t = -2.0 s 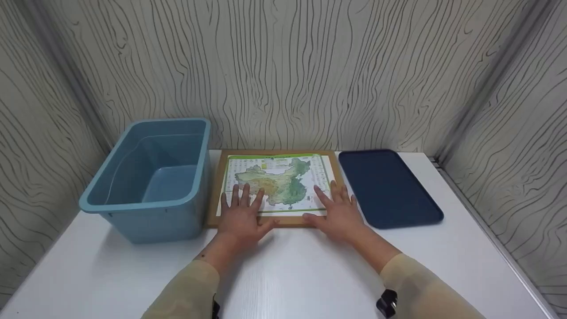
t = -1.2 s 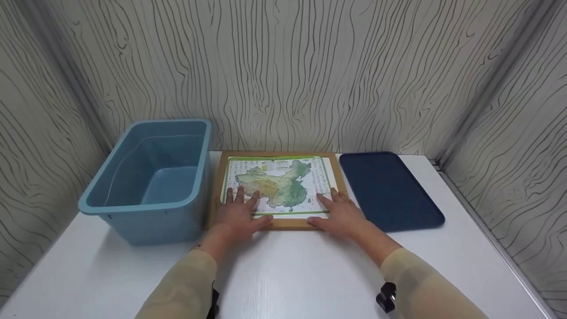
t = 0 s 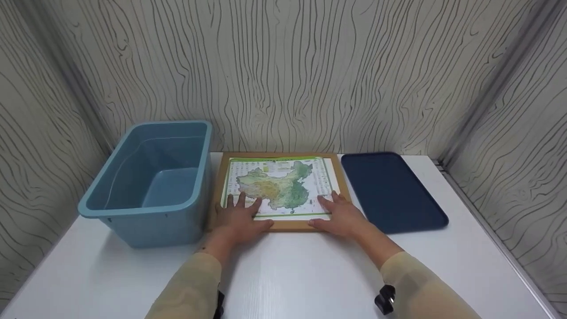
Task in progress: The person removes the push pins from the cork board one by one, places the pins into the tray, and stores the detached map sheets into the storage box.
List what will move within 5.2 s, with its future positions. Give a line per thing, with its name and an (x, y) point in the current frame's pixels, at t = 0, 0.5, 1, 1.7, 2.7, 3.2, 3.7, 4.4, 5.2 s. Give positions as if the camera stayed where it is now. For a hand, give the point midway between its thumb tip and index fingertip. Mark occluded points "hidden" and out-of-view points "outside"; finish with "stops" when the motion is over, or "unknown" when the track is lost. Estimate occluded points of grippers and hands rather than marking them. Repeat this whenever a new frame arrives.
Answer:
wood-framed cork board: (281, 190) (281, 191) (281, 193) (281, 193) (281, 200) (283, 204) stops
green-bordered map sheet: (276, 188) (277, 190) (277, 191) (277, 191) (278, 197) (279, 201) stops
small metal push pin: (274, 160) (274, 162) (275, 164) (274, 164) (275, 168) (275, 172) stops

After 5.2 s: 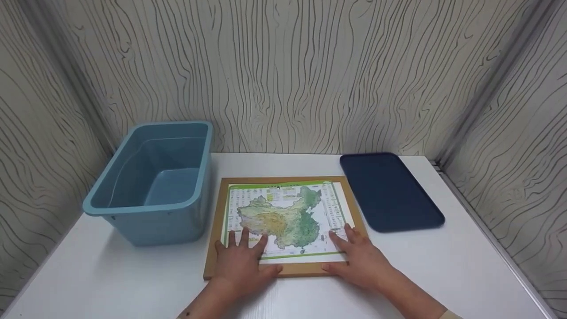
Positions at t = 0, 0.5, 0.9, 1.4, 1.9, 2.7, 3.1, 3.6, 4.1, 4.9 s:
left hand: (281, 258) (281, 258) (281, 258) (288, 232) (289, 221) unknown

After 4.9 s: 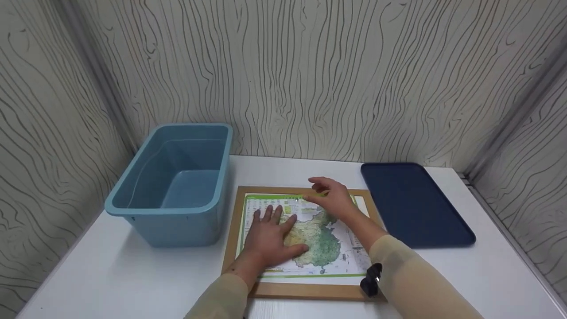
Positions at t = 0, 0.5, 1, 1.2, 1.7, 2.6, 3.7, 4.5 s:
right hand: (314, 196) (308, 196) (305, 201) (304, 202) (302, 204) stops

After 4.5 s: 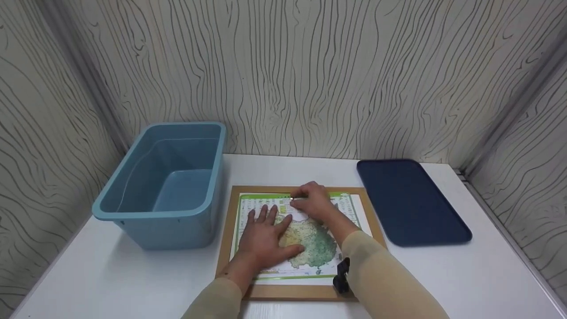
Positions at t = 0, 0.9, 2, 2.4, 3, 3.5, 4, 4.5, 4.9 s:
small metal push pin: (291, 198) (291, 199) (292, 199) (291, 199) (292, 199) (294, 198) (303, 197) (322, 195) (336, 193)
right hand: (298, 206) (298, 207) (298, 206) (299, 208) (300, 209) (302, 207) (310, 206) (329, 204) (344, 203)

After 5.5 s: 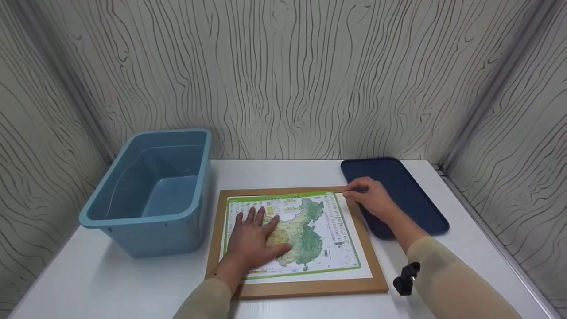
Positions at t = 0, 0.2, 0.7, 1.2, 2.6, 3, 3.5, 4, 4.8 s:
small metal push pin: (344, 192) (350, 191) (365, 194) (372, 197) (380, 202) stops
right hand: (351, 201) (358, 201) (373, 202) (380, 204) (387, 209) (386, 211) (385, 212) (385, 211) (388, 201)

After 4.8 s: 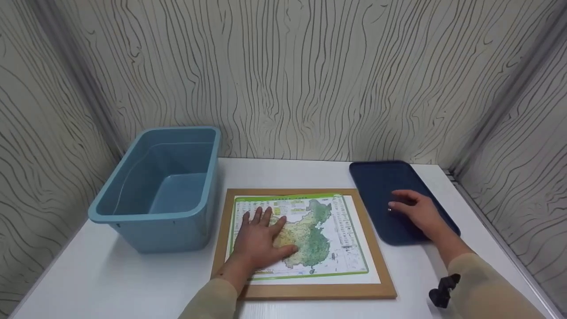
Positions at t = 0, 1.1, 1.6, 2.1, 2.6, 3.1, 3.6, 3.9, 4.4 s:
right hand: (397, 205) (360, 202) (352, 203) (350, 204) (349, 206) (348, 206) (346, 204) stops

